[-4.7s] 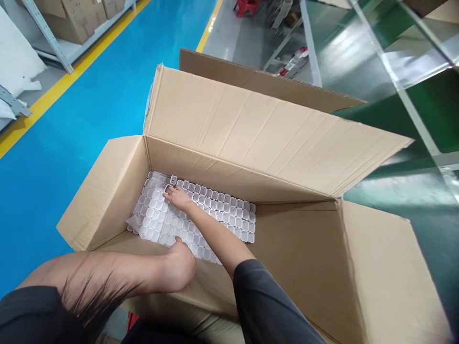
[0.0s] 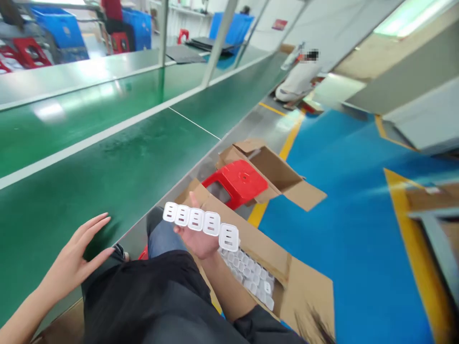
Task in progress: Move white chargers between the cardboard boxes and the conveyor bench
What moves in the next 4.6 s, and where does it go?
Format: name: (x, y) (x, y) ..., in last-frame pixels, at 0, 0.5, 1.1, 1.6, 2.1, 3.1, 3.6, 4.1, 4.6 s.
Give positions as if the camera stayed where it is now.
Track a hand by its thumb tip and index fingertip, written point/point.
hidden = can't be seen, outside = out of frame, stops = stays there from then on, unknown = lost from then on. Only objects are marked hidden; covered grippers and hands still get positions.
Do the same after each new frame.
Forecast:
white charger: (170, 212) outside outside outside outside outside outside outside outside
white charger: (182, 216) outside outside outside outside outside outside stops
white charger: (196, 220) (1, 236) (5, 231) (1, 230) (3, 229) (3, 227) outside (2, 230) (4, 232)
white charger: (212, 224) (24, 218) (23, 213) (19, 212) (21, 212) (17, 210) (10, 212) (16, 215) (19, 218)
white charger: (229, 237) (35, 211) (26, 203) (21, 203) (22, 203) (12, 203) (4, 205) (14, 208) (19, 212)
left hand: (108, 246)/(110, 218) (8, 254)/outside (6, 245)/outside (6, 244)/outside (11, 244)/outside (9, 242)/outside (9, 243)/outside outside (0, 250)/outside
right hand: (212, 213)/(192, 194) outside (17, 209)/outside (16, 210)/outside (17, 210)/outside (20, 206)/(0, 227) (10, 208)/outside (8, 216)/(7, 223) (7, 222)/(9, 229)

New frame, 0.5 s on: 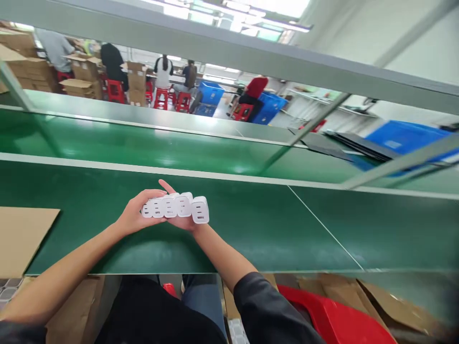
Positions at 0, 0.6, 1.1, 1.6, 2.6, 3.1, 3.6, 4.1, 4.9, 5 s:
white charger: (147, 209) (143, 208) (143, 207) (143, 207) (143, 207) (144, 205) (141, 202) (138, 200) (140, 206) (140, 206)
white charger: (158, 207) (152, 204) (152, 202) (152, 202) (153, 201) (153, 200) (150, 199) (147, 199) (149, 205) (149, 205)
white charger: (170, 205) (163, 200) (162, 199) (163, 198) (163, 197) (162, 196) (159, 197) (156, 198) (160, 200) (160, 200)
white charger: (184, 204) (175, 197) (174, 195) (174, 195) (174, 193) (173, 192) (169, 194) (166, 196) (177, 201) (177, 201)
white charger: (200, 209) (186, 195) (185, 194) (185, 194) (183, 191) (181, 190) (178, 193) (175, 195) (183, 211) (183, 212)
left hand: (165, 218)/(163, 197) (158, 207)/(155, 195) (158, 207)/(154, 195) (159, 209)/(151, 192) (160, 208)/(146, 189) (161, 208)/(147, 189) (155, 206)/(150, 195) (151, 207)/(148, 196) (151, 216)/(153, 199) (151, 216)/(153, 199)
right hand: (179, 196)/(160, 183) (178, 194)/(151, 191) (178, 195)/(151, 192) (178, 195)/(150, 192) (180, 193)/(152, 192) (177, 192)/(153, 190) (171, 194)/(154, 192) (165, 195)/(154, 196) (181, 209)/(172, 199) (183, 210)/(175, 199)

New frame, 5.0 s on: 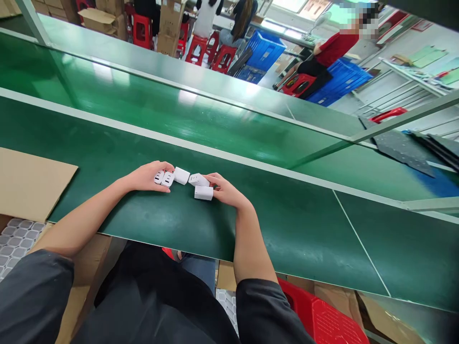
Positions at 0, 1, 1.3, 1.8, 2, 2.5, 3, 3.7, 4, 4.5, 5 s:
white charger: (158, 178) (158, 179) (158, 181) (166, 188) (165, 188) (163, 188) (163, 187) (159, 188) (157, 189) (155, 187) (160, 183)
white charger: (168, 179) (166, 181) (165, 181) (175, 188) (174, 189) (174, 189) (174, 188) (168, 191) stops
white charger: (181, 176) (180, 174) (176, 185) (191, 190) (187, 193) (185, 189) (185, 189) (180, 192) (181, 191) (181, 191) (179, 195)
white charger: (199, 180) hidden hidden hidden hidden (208, 191) (198, 188) (191, 191) (192, 192) (192, 192) (188, 202)
white charger: (204, 193) (214, 190) (217, 189) (217, 189) (217, 189) hidden hidden (201, 194) (202, 194) (201, 196) (196, 209)
left hand: (169, 191)/(172, 173) (165, 191)/(167, 177) (167, 192)/(171, 174) (177, 196)/(177, 183) (179, 199)/(175, 183) (179, 199)/(177, 183) (178, 199)/(178, 181) (181, 202)/(184, 185) (175, 204)/(183, 179) (164, 203)/(173, 173) (167, 197)/(175, 169)
right hand: (204, 190)/(196, 177) (175, 181)/(176, 167) (177, 195)/(175, 176) (193, 195)/(188, 186) (192, 195)/(183, 178) (207, 196)/(203, 187) (202, 196)/(192, 179) (190, 207)/(187, 173) (197, 210)/(195, 171) (206, 203)/(191, 181) (200, 213)/(185, 191)

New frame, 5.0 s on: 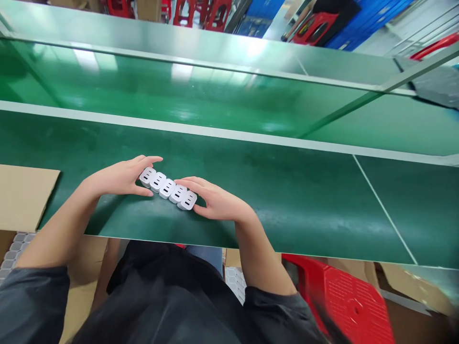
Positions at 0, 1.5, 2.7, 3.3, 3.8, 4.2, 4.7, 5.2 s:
white charger: (147, 177) (206, 193) stops
white charger: (158, 183) (195, 196) (198, 186) (213, 165) (213, 160) (213, 165) (218, 170) (233, 193)
white charger: (167, 188) (183, 195) (185, 186) stops
white charger: (178, 194) (170, 199) (175, 182) (174, 182) (177, 164) (202, 158) (208, 161) (222, 191)
white charger: (188, 200) (158, 199) (162, 182) stops
left hand: (154, 191)/(162, 160) (154, 201)/(160, 180) (172, 201)/(177, 174) (171, 197)/(176, 172) (168, 178)/(168, 148) (195, 166)/(202, 146) (182, 173)/(187, 152) (170, 196)/(176, 167)
right hand: (193, 204)/(174, 183) (203, 206)/(206, 183) (194, 201)/(189, 172) (210, 174)/(216, 149) (209, 169)/(213, 149) (208, 173)/(207, 156) (205, 171)/(196, 165) (218, 202)/(209, 188)

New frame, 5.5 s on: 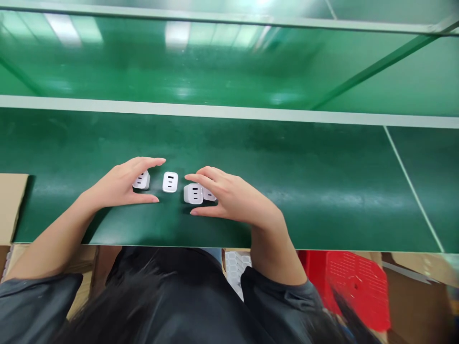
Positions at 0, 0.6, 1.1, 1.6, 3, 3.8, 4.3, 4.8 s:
white charger: (194, 194) (210, 166) (255, 120) stops
white charger: (210, 195) (222, 172) (268, 136) (280, 130) stops
white charger: (170, 182) (170, 182) (170, 182) (160, 183) hidden hidden (131, 166) (131, 166)
white charger: (225, 173) (246, 149) (261, 131) (268, 124) stops
white charger: (142, 180) (140, 179) (140, 181) (141, 181) hidden hidden (115, 169) (115, 169)
white charger: hidden hidden hidden hidden hidden hidden (274, 281) (203, 204)
pair of white chargers: hidden hidden hidden hidden hidden hidden (242, 264) (178, 203)
right hand: (193, 207)/(187, 181) (203, 174)/(205, 154) (242, 127)/(253, 106) (162, 197)/(157, 174) (241, 294)/(249, 305) (252, 298)/(264, 308) (284, 291)/(235, 226) (196, 209)/(190, 190)

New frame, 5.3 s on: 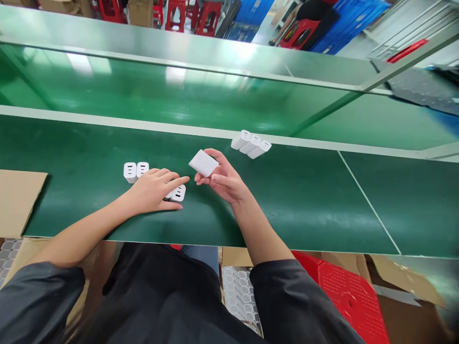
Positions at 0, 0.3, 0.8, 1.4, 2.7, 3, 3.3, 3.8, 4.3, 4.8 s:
white charger: (204, 163) (210, 179) (194, 196) (193, 199) (203, 202) (204, 203) (205, 204) (197, 203) (193, 202) (184, 194)
pair of white chargers: (176, 193) (174, 193) (179, 194) (175, 196) (187, 192) (186, 195) (188, 193) (196, 187) stops
white charger: hidden hidden hidden (156, 191) (156, 190) (156, 191) (157, 190) (156, 189) (166, 199) (171, 202)
left hand: (181, 205)/(185, 180) (180, 205)/(180, 183) (184, 213)/(187, 184) (150, 174)/(174, 158) (159, 204)/(175, 168) (159, 204)/(176, 169) (159, 206)/(175, 169) (167, 201)/(173, 167) (159, 203)/(186, 177) (180, 222)/(189, 178)
right hand: (207, 178)/(203, 154) (215, 184)/(200, 163) (195, 200)/(185, 188) (203, 205)/(176, 184) (209, 204)/(174, 176) (212, 205)/(173, 183) (210, 205)/(174, 184) (192, 208)/(191, 171) (191, 210)/(192, 172) (183, 204)/(188, 178)

